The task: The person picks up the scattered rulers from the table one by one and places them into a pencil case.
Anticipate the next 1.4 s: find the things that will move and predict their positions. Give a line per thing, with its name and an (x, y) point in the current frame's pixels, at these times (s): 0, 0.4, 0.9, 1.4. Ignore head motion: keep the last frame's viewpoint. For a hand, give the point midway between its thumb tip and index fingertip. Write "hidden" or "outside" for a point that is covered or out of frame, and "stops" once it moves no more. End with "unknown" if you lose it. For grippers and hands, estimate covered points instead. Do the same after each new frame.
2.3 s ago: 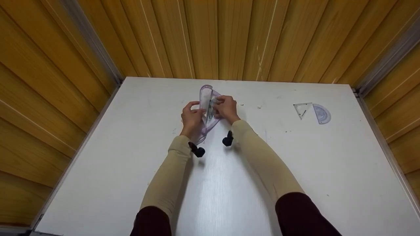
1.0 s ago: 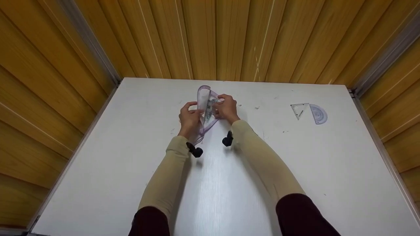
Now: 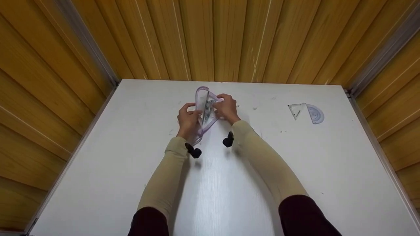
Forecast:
right hand: (219, 103) (220, 102) (225, 100) (233, 98)

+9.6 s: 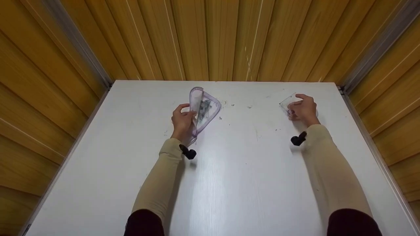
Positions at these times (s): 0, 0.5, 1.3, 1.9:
clear set square with dark markings: (287, 105) (283, 102) (264, 98) (244, 97)
right hand: (296, 103) (290, 99) (270, 95) (251, 94)

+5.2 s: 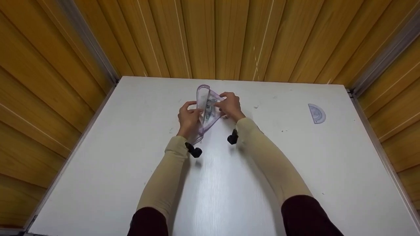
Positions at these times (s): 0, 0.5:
right hand: (221, 102) (232, 96)

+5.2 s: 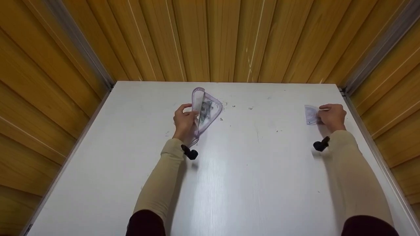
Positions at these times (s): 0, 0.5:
right hand: (322, 113) (317, 105)

